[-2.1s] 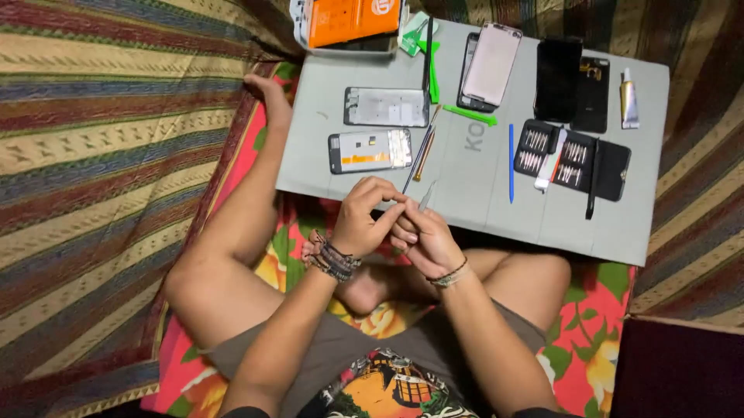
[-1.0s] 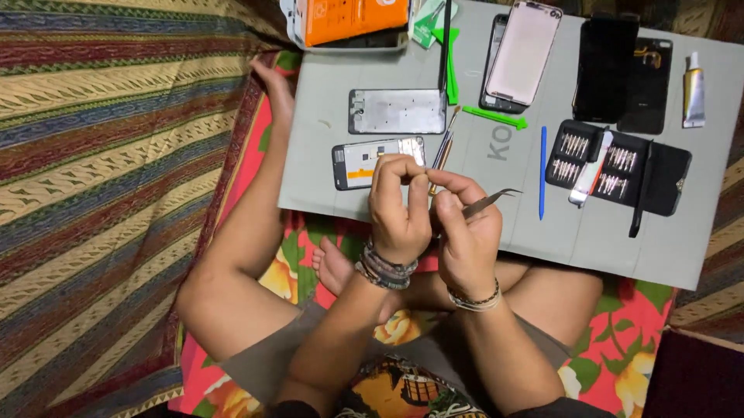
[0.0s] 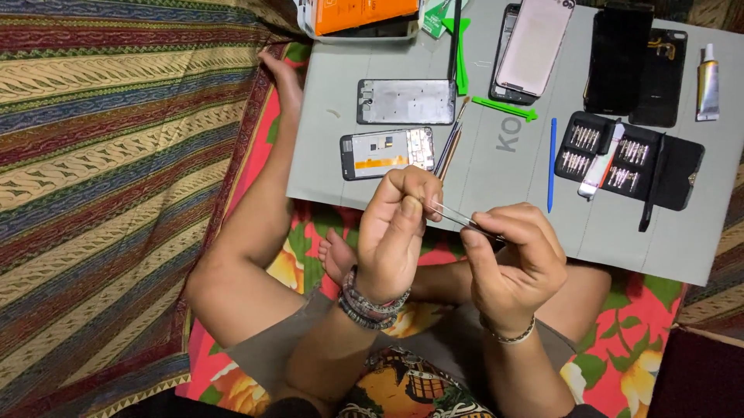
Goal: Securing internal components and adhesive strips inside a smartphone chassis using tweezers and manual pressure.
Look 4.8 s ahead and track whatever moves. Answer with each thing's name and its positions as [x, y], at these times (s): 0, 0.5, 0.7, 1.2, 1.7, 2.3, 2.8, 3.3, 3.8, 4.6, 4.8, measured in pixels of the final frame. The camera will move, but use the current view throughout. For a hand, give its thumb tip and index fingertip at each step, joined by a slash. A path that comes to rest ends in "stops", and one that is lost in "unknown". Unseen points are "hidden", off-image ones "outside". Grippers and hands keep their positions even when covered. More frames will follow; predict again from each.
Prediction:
curved metal tweezers: [479, 229] [461, 238] [460, 237] [459, 235] [483, 243] [506, 263] [513, 264] [514, 258] [509, 267] [524, 255] [519, 249]
left hand: [413, 198]/[421, 200] [412, 208]/[418, 211] [411, 206]/[416, 211] [409, 198]/[416, 203] [412, 186]/[423, 190] [428, 207]/[435, 212] [438, 215]/[441, 208] [440, 213]/[443, 206] [432, 216]/[436, 211] [444, 227]/[443, 212] [444, 234]/[446, 219]
right hand: [464, 223]/[479, 217] [448, 235]/[458, 229] [447, 235]/[455, 230] [469, 240]/[471, 233] [460, 270]/[476, 221] [496, 261]/[490, 246] [504, 261]/[498, 247] [510, 260]/[500, 241] [503, 268]/[497, 250] [536, 256]/[517, 239] [530, 250]/[511, 237]

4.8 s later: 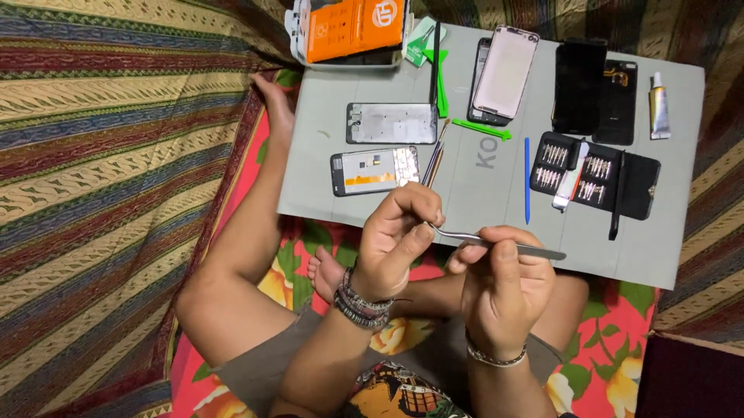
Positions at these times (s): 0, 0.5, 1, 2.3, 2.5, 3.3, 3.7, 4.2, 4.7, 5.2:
curved metal tweezers: [498, 244] [488, 216] [448, 198] [445, 196] [446, 195] [450, 191] [455, 181] [461, 180] stops
left hand: [430, 231]/[431, 217] [402, 205]/[396, 178] [404, 192]/[402, 175] [400, 189]/[408, 173] [400, 189]/[407, 172] [404, 194]/[410, 179] [404, 185]/[409, 163] [407, 184]/[417, 164] [409, 191]/[415, 171] [403, 191]/[409, 170]
right hand: [507, 244]/[490, 233] [487, 208]/[478, 205] [434, 188]/[427, 185] [432, 186]/[424, 184] [433, 186]/[426, 182] [445, 192]/[439, 175] [450, 182]/[448, 164] [447, 190]/[439, 181] [454, 191]/[461, 168] [423, 182]/[415, 171]

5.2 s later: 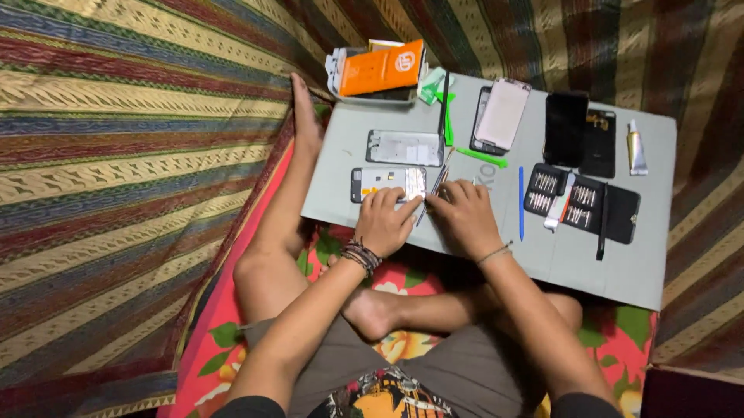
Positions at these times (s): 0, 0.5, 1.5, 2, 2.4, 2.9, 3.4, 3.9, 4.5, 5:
precision screwdriver with yellow cap: [442, 182] [430, 192] [450, 181] [447, 181] [447, 181] [447, 181] [450, 181] [450, 182] stops
right hand: [432, 209]/[425, 198] [427, 195]/[431, 195] [454, 180]/[454, 175] [450, 180]/[450, 175] [450, 180]/[450, 175] [451, 179]/[451, 174] [454, 180]/[455, 175] [455, 180]/[455, 174] [455, 182]/[453, 178] [452, 185]/[450, 182]

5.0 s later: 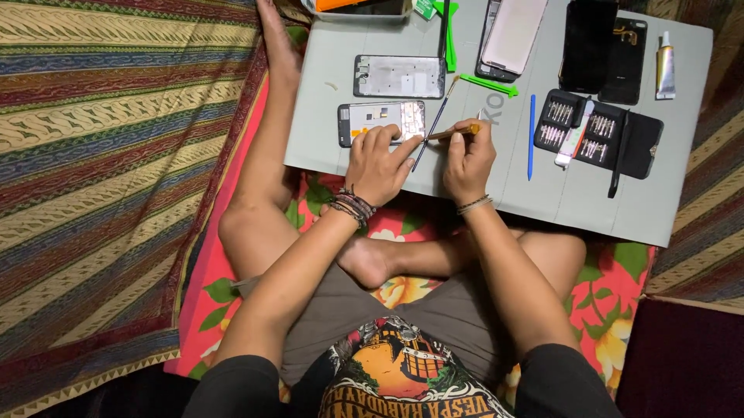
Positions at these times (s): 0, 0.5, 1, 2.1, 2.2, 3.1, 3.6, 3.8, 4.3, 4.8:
precision screwdriver with yellow cap: [453, 134] [442, 137] [434, 130] [429, 136] [428, 136] [422, 136] [431, 132] [434, 131] [444, 128] [442, 134]
left hand: [413, 158]/[420, 137] [413, 154]/[419, 141] [421, 149]/[421, 136] [391, 134]/[399, 126] [392, 135]/[399, 127] [401, 145]/[403, 115] [400, 148]/[402, 117] [405, 143]/[403, 120] [408, 146]/[404, 118] [410, 147]/[406, 118]
right hand: [460, 131]/[457, 128] [443, 139]/[443, 134] [438, 133]/[437, 127] [442, 132]/[433, 121] [440, 131]/[433, 123] [432, 127]/[442, 126] [427, 124]/[435, 130] [436, 127]/[434, 125] [451, 133]/[456, 126] [447, 137]/[452, 132]

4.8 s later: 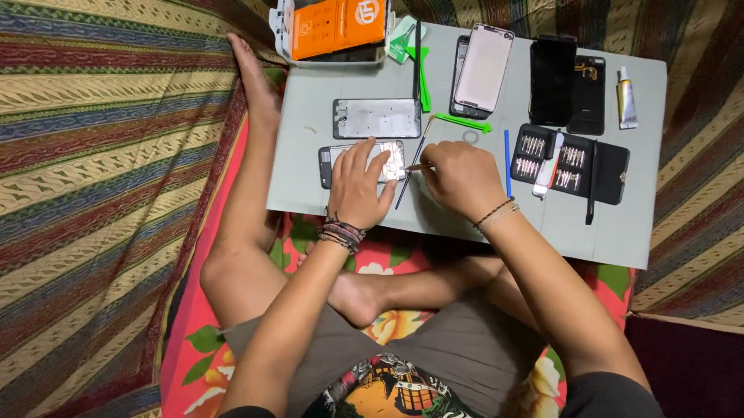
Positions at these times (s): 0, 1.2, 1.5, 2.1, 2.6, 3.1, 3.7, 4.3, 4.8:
right hand: [428, 169]/[432, 164] [420, 152]/[420, 157] [415, 154]/[412, 152] [416, 153]/[416, 156] [426, 155]/[429, 156] [419, 152]/[420, 148] [425, 148]/[429, 140] [433, 170]/[433, 162] [427, 169]/[428, 162]

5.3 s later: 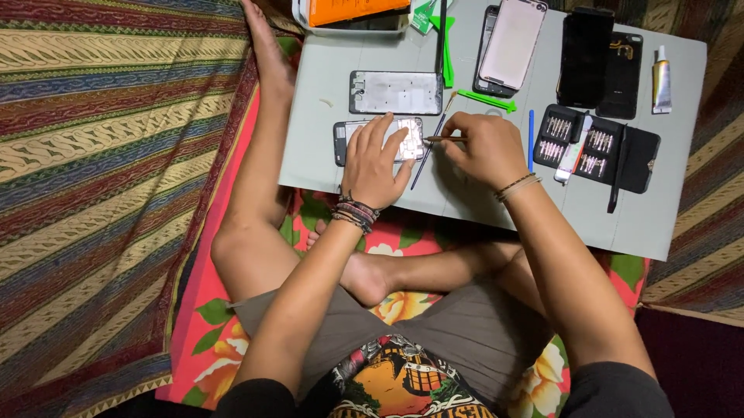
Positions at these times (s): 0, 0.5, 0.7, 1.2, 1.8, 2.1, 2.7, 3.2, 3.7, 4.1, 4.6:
precision screwdriver with yellow cap: [449, 138] [410, 139] [412, 139] [414, 140] hidden hidden hidden [472, 138] [449, 129] [451, 126] [450, 155]
right hand: [450, 145]/[450, 136] [427, 120]/[432, 127] [426, 120]/[433, 122] [430, 125]/[437, 123] [429, 117]/[431, 124] [433, 118]/[438, 124] [424, 121]/[425, 125] [469, 144]/[469, 131] [445, 137]/[447, 126] [446, 132]/[447, 123] [444, 160]/[447, 153]

